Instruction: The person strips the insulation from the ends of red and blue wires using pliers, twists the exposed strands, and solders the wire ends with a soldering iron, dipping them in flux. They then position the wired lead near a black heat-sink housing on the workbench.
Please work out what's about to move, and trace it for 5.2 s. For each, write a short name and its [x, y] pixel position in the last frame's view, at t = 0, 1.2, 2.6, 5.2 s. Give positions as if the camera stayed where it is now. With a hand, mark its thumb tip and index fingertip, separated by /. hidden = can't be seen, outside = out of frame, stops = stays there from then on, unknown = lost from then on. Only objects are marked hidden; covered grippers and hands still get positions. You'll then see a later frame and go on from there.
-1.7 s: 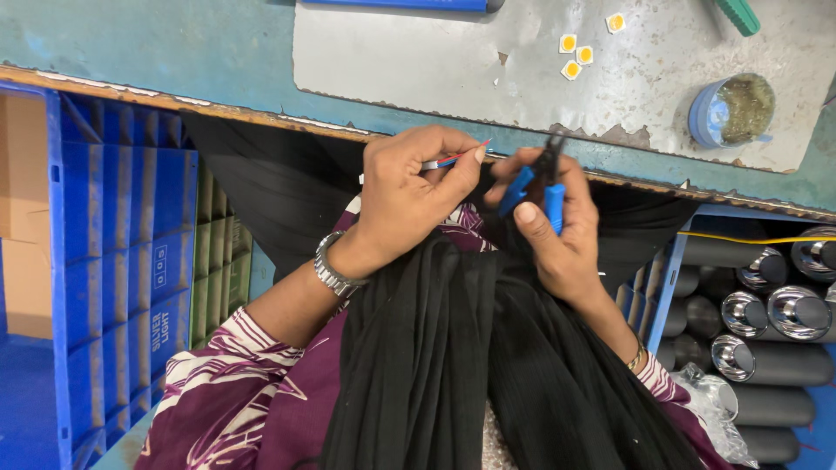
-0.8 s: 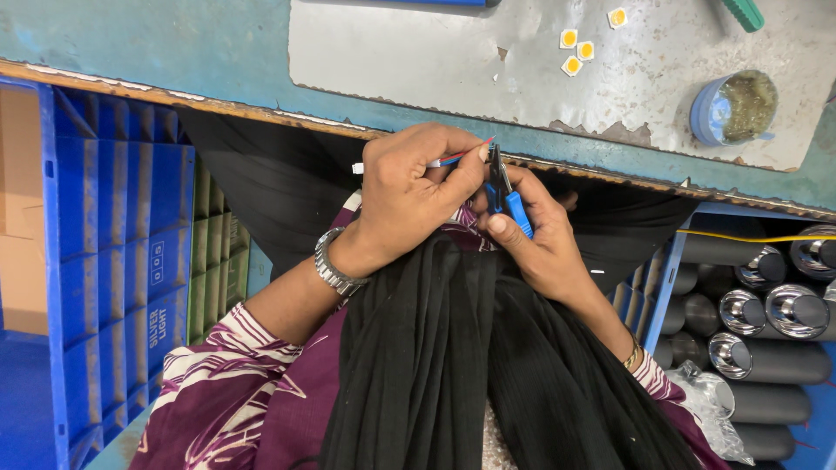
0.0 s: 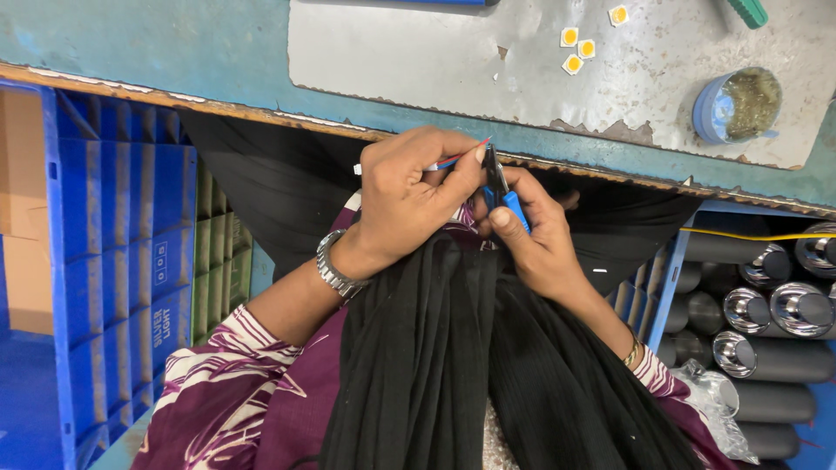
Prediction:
blue-handled pliers: [500, 193] [472, 210] [474, 212] hidden
white cable with red and blue wires: [432, 166] [392, 187] [393, 188] [822, 377]
left hand: [476, 150]/[472, 149] [428, 181]/[434, 173] [431, 182]/[438, 175] unknown
right hand: [492, 210]/[481, 181] [467, 233]/[449, 197] [465, 232]/[454, 209] [819, 287]/outside

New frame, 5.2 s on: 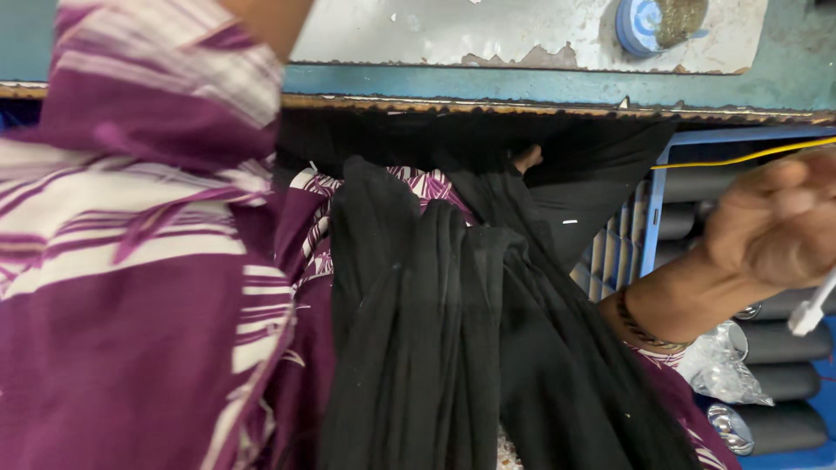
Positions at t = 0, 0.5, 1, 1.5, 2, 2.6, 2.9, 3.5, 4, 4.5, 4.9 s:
white cable with red and blue wires: [823, 292] [787, 74] [670, 108] [672, 93] [735, 109] [692, 46] [708, 67] [691, 92] [661, 124] [677, 37] [673, 41]
black finned heat-sink housing: hidden outside [365, 26] [311, 0] stops
right hand: [811, 199]/outside [749, 97]/[758, 72] [561, 77]/[598, 87] [549, 59]/[601, 61] [605, 56]/[643, 72] [599, 34]/outside [602, 3]/outside [562, 7]/outside [522, 27]/[535, 24] [531, 13]/[528, 17] [523, 20]/[523, 18]

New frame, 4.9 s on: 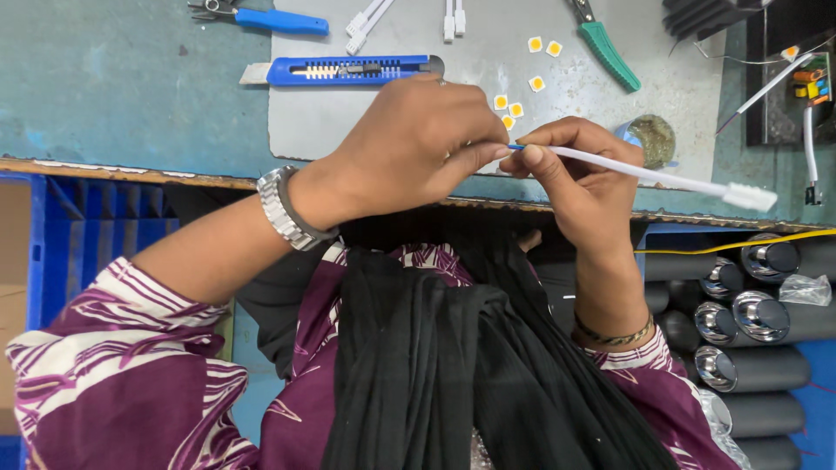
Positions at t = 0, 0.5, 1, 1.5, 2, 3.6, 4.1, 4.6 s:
white cable with red and blue wires: [643, 172] [666, 216] [635, 146] [634, 284] [622, 212] [664, 177] [680, 187] [677, 187]
left hand: [498, 159]/[494, 145] [541, 176]/[529, 172] [495, 157]/[485, 130] [551, 195]/[541, 219] [472, 152]/[485, 152] unknown
right hand: [529, 144]/[529, 142] [574, 152]/[589, 155] [562, 157]/[556, 165] [603, 174]/[609, 184] [525, 161]/[534, 155] [599, 149]/[618, 150] [604, 152]/[622, 150] [607, 149]/[619, 141]

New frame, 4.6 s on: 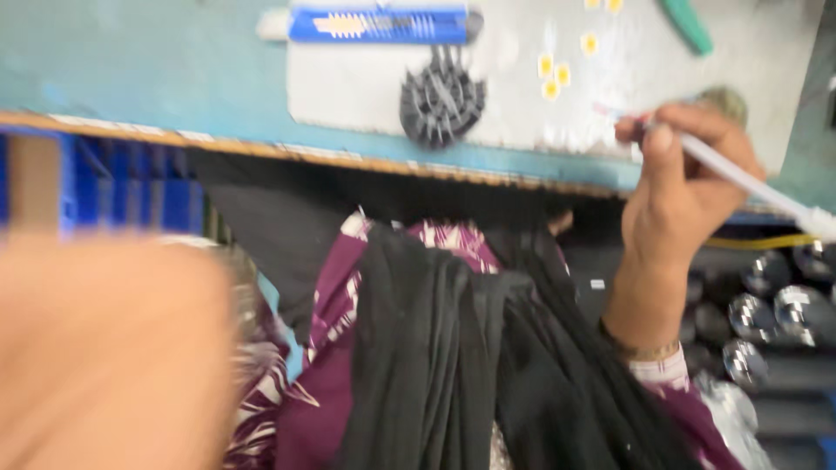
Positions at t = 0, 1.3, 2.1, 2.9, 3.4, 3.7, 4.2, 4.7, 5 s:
white cable with red and blue wires: [738, 175] [548, 256] [516, 240] [537, 204] [650, 108] [666, 89] [509, 116] [494, 103] [493, 115]
black finned heat-sink housing: [441, 102] [442, 109] [449, 108] [500, 89] [493, 83] [488, 79] [481, 74] [434, 64] [436, 74]
left hand: [320, 243]/[81, 119] [454, 155]/[425, 71] [455, 148]/[433, 71] [492, 137]/[482, 60] unknown
right hand: [657, 126]/[673, 117] [482, 189]/[481, 194] [464, 177]/[449, 173] [474, 160]/[508, 138] [573, 105]/[589, 55] [608, 97]/[612, 62] [556, 111]/[552, 92] [528, 125]/[534, 126] [537, 130]/[542, 132]

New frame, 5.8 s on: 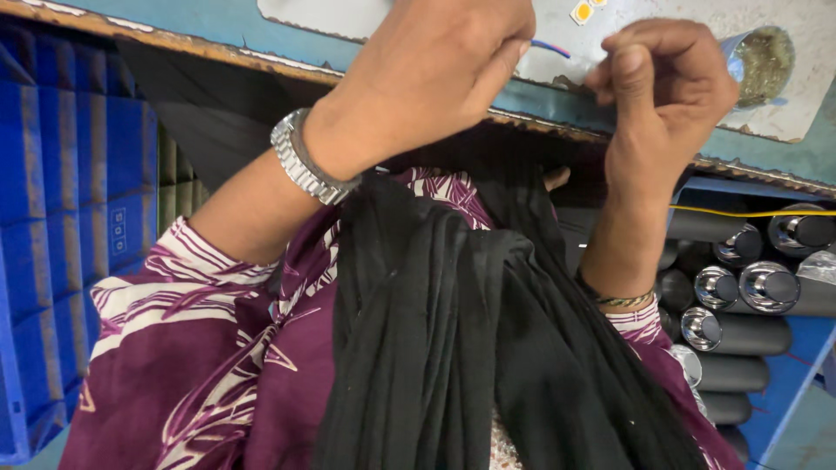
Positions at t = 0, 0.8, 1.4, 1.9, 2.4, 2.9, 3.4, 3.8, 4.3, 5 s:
white cable with red and blue wires: [538, 44] [562, 17] [548, 32] [501, 33] [534, 24] [534, 38] [555, 41] [580, 40] [551, 72] [553, 82]
small blue flux cup: [759, 67] [759, 67] [759, 67] [759, 67] [759, 67] [759, 67] [759, 67] [759, 67] [666, 84] [629, 94]
left hand: [519, 52]/[516, 43] [534, 27]/[528, 17] [533, 34]/[529, 23] [527, 38]/[510, 29] [534, 26]/[517, 17] [516, 44]/[507, 39] [539, 55]/[542, 32] [563, 48]/[555, 37] [556, 80]/[557, 66] [567, 78]/[557, 71]
right hand: [609, 47]/[620, 43] [581, 29]/[586, 27] [550, 59]/[559, 35] [529, 74]/[531, 63] [573, 37]/[580, 9] [577, 17]/[565, 39] outside [703, 125]/outside [611, 121]/outside [576, 133]/[831, 79]

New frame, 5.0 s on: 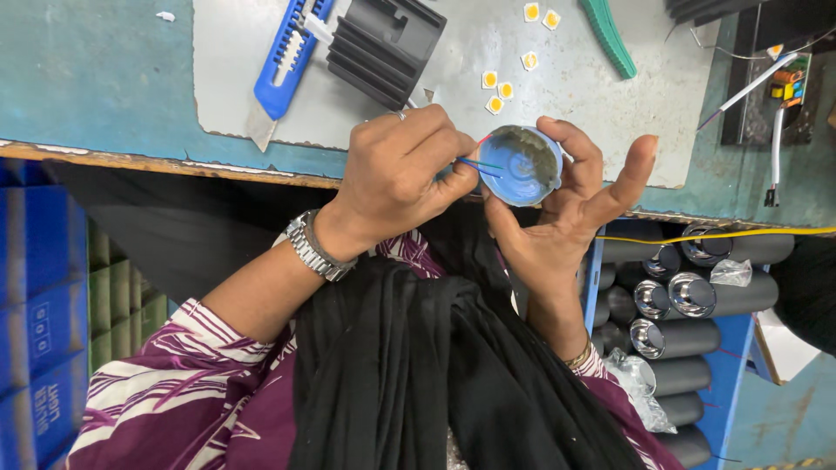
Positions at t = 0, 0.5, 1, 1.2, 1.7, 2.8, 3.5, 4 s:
white cable with red and blue wires: [460, 159] [459, 158] [459, 157] [458, 158] [457, 156] [403, 105] [400, 113] [448, 159]
black finned heat-sink housing: [385, 47] [385, 47] [385, 47] [385, 47] [385, 47] [395, 42] [396, 72] hidden
small blue flux cup: [520, 164] [514, 167] [512, 165] [511, 167] [511, 166] [619, 127] stops
small white and yellow LED chip: [495, 104] [495, 104] [495, 104] [495, 104] [495, 104] [495, 104] [474, 145] [468, 157]
left hand: [471, 155]/[461, 152] [472, 154]/[461, 150] [470, 154]/[461, 149] [469, 154]/[459, 149] [470, 153]/[462, 149] [446, 159]/[443, 147] [442, 169]/[442, 156] [440, 155]/[436, 144]
right hand: [489, 192]/[647, 156] [484, 191]/[634, 154] [485, 189]/[626, 150] [483, 189]/[623, 154] [483, 189]/[626, 153] [497, 136]/[544, 87] [471, 149]/[516, 97] [477, 145]/[508, 112]

